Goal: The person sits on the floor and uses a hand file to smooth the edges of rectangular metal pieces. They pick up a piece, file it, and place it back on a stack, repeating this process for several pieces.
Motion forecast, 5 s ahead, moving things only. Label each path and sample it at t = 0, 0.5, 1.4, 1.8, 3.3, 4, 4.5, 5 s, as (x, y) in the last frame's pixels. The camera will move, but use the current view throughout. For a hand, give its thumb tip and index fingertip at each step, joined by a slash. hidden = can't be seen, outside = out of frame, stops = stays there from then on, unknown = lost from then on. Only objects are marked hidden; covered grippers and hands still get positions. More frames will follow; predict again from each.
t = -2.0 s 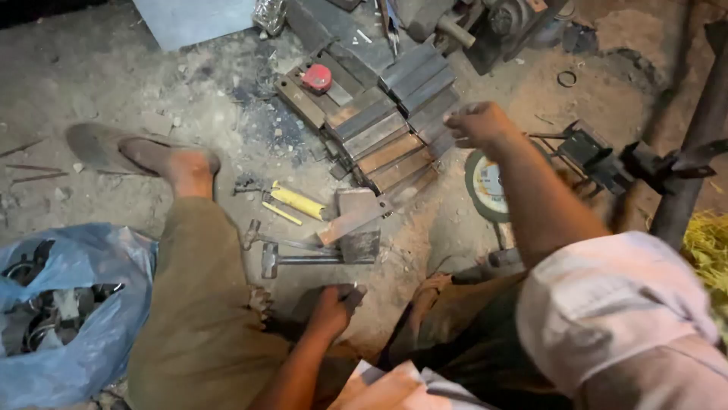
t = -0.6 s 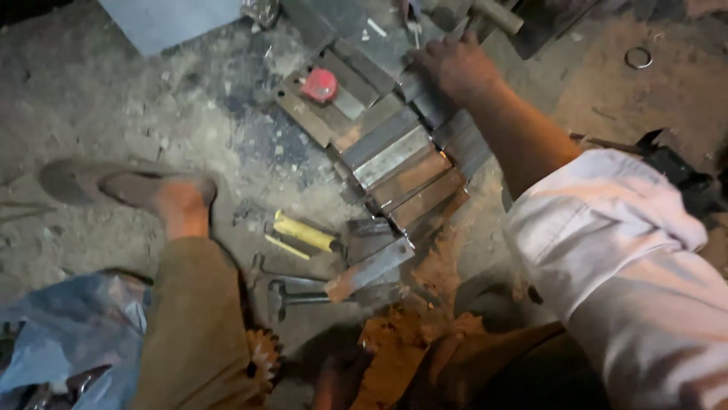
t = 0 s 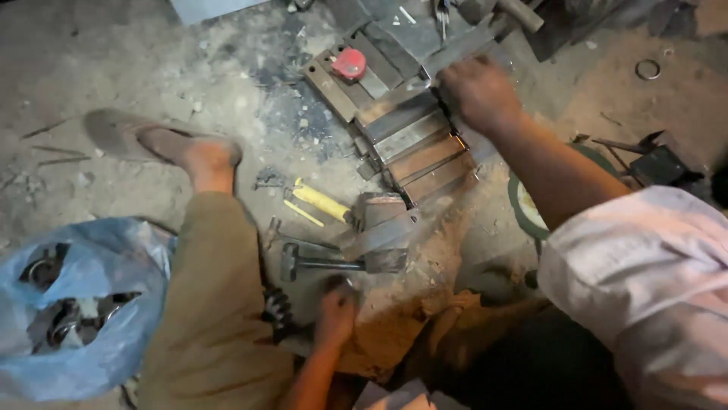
flat metal plate with a hole: (381, 236) (368, 254) (265, 372) (294, 361) (351, 254) (353, 258) (360, 277) (384, 264)
rectangular steel piece: (457, 54) (405, 219) (309, 283) (329, 291) (363, 272) (367, 276) (377, 279) hidden
left hand: (350, 295)/(353, 295) (342, 242)/(343, 257) (239, 350)/(243, 350) (268, 324)/(269, 344) (314, 238)/(322, 241) (314, 242)/(322, 251) (360, 258)/(355, 249) (352, 270)/(349, 232)
right hand: (450, 90)/(443, 77) (417, 207)/(408, 181) (335, 268)/(315, 243) (366, 261)/(343, 242) (378, 252)/(364, 228) (381, 254)/(366, 224) (349, 248)/(345, 244) (431, 206)/(428, 196)

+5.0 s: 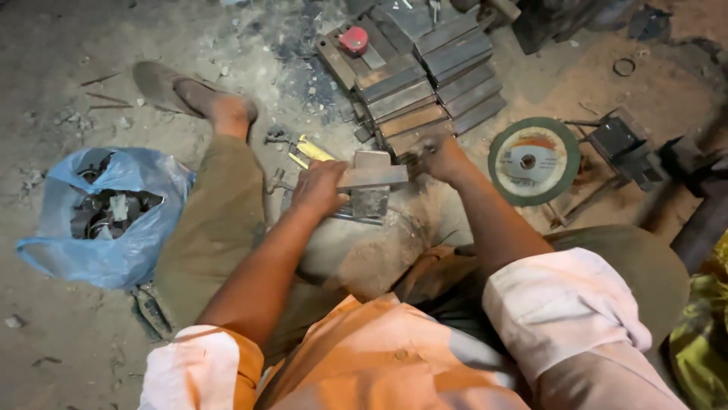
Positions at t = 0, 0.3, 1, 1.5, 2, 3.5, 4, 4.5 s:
left hand: (345, 199)/(345, 165) (344, 190)/(349, 173) (345, 184)/(346, 177) (345, 187)/(345, 177) (338, 201)/(319, 176) (334, 204)/(337, 188) (346, 194)/(342, 164) (346, 185)/(356, 156)
right hand: (420, 155)/(418, 148) (405, 184)/(401, 161) (404, 188)/(403, 166) (402, 190)/(400, 167) (406, 185)/(413, 172) (404, 182)/(402, 177) (406, 184)/(404, 163) (399, 181)/(396, 165)

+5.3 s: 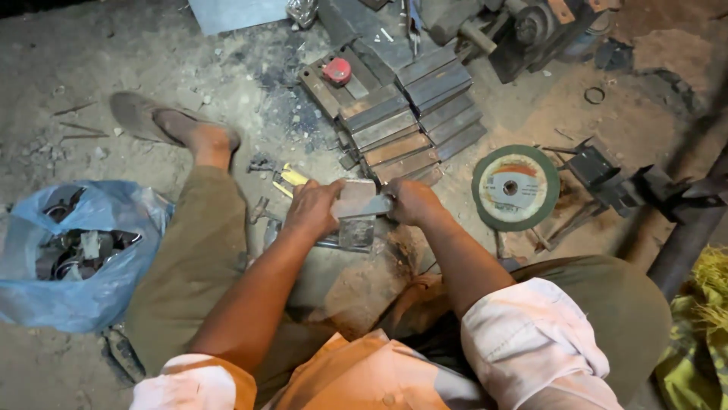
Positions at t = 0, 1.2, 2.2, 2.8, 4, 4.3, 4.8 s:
flat metal plate with a hole: (357, 207) (355, 202) (357, 201) (359, 201) (377, 199) stops
small white chalk stick: hidden hidden hidden hidden (412, 185) (396, 195) (394, 195)
left hand: (334, 215)/(342, 184) (328, 223)/(307, 192) (327, 223)/(307, 189) (331, 211)/(330, 199) (379, 206)/(378, 189) stops
right hand: (389, 210)/(384, 195) (394, 212)/(394, 199) (401, 207)/(407, 194) (391, 205)/(391, 185) (417, 196)/(418, 186) (404, 199)/(403, 195) (397, 195)/(398, 190)

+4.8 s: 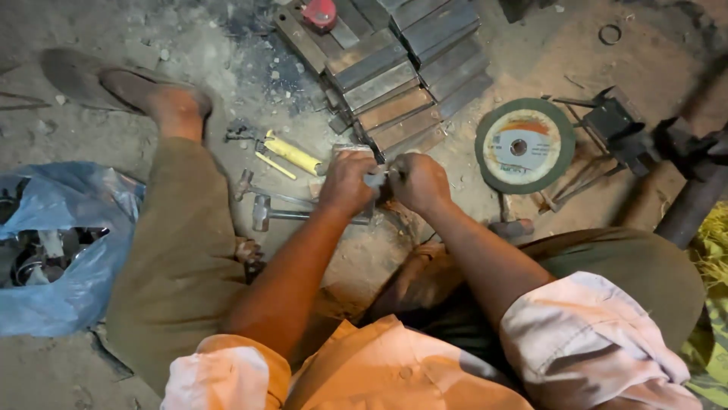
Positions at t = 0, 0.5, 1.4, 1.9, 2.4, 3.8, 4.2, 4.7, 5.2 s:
flat metal plate with a hole: (373, 179) (371, 180) hidden hidden (376, 179) (372, 178) (374, 179) (381, 182) (410, 181)
small white chalk stick: (389, 172) (391, 172) hidden hidden hidden hidden hidden (557, 78) (610, 128)
left hand: (370, 184)/(374, 168) (368, 181)/(376, 167) (372, 176)/(380, 161) (374, 162)/(381, 144) (375, 182)/(383, 143) (370, 181)/(378, 140) (370, 187)/(374, 144) (360, 194)/(364, 171) (369, 177)/(363, 153)
right hand: (392, 173)/(394, 166) (393, 173)/(391, 167) (389, 176)/(390, 172) (385, 176)/(397, 168) (396, 168)/(403, 162) (390, 175)/(394, 174) (399, 164)/(399, 155) (573, 94)/(578, 95) (622, 136)/(629, 124)

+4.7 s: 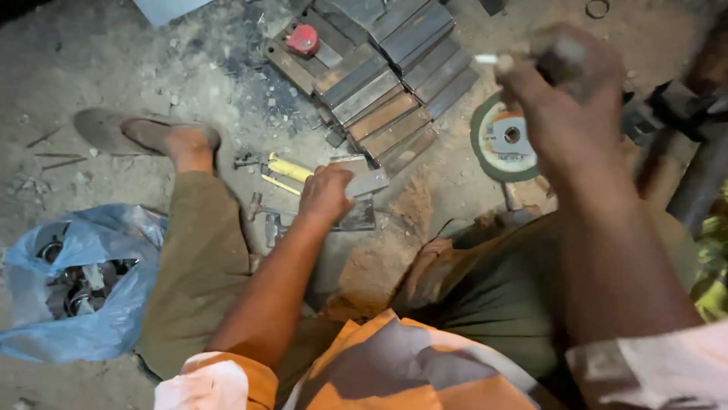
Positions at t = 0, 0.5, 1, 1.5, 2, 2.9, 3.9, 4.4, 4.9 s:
flat metal plate with a hole: (359, 184) (381, 180) (388, 176) (389, 166) (389, 166) hidden (356, 196) (317, 214) (317, 214)
rectangular steel piece: hidden (355, 164) (352, 159) (367, 163) (405, 108) (411, 95) (379, 120) stops
small white chalk stick: (486, 58) (561, 97) (571, 95) (600, 79) (595, 76) (593, 64) (510, 121) (425, 129) (447, 17)
left hand: (351, 198)/(352, 175) (351, 180)/(344, 159) (370, 195)/(346, 173) (360, 190)/(357, 157) (393, 131)/(379, 102) (401, 111)/(389, 89) (361, 212)/(350, 187) (379, 163)/(353, 141) (376, 156)/(355, 136)
right hand: (505, 71)/(511, 71) (575, 103)/(580, 89) (586, 106)/(579, 88) (620, 86)/(616, 70) (614, 95)/(612, 75) (619, 81)/(612, 65) (524, 128)/(517, 124) (439, 127)/(432, 131) (436, 57)/(442, 30)

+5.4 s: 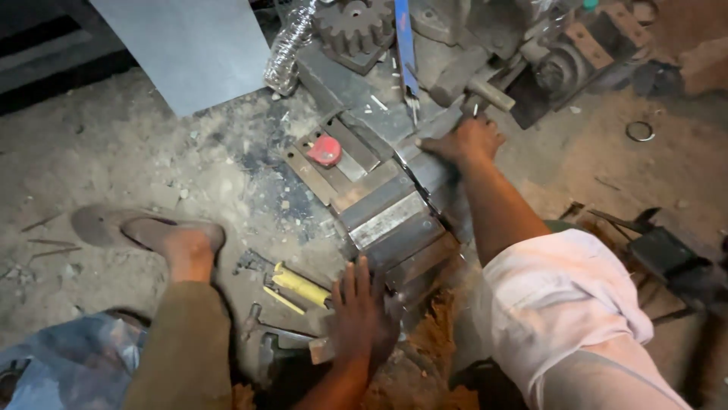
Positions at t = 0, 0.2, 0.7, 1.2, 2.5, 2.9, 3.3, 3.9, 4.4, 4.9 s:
flat metal plate with a hole: (322, 350) (322, 350) (322, 350) hidden (368, 345) (300, 357) (308, 383) (388, 339) (385, 342) (381, 334)
rectangular steel piece: (423, 136) (423, 136) (423, 136) (407, 162) (453, 325) (362, 361) (350, 361) (401, 351) hidden hidden
small white chalk stick: (475, 109) (472, 109) (463, 108) hidden (467, 271) hidden hidden hidden hidden hidden
left hand: (398, 300)/(379, 264) (399, 300)/(377, 268) (398, 300)/(374, 268) (396, 311)/(379, 274) (369, 363)/(356, 328) (308, 379)/(294, 363) outside/(302, 388) (381, 365)/(372, 337) (370, 365)/(373, 336) (362, 359)/(352, 321)
right hand: (420, 147)/(468, 117) (421, 146)/(471, 112) (414, 157)/(465, 106) (388, 185)/(409, 127) (443, 308)/(453, 288) (374, 359)/(366, 333) (363, 362)/(355, 339) (422, 349)/(411, 311) (421, 343)/(416, 318) (423, 332)/(422, 304)

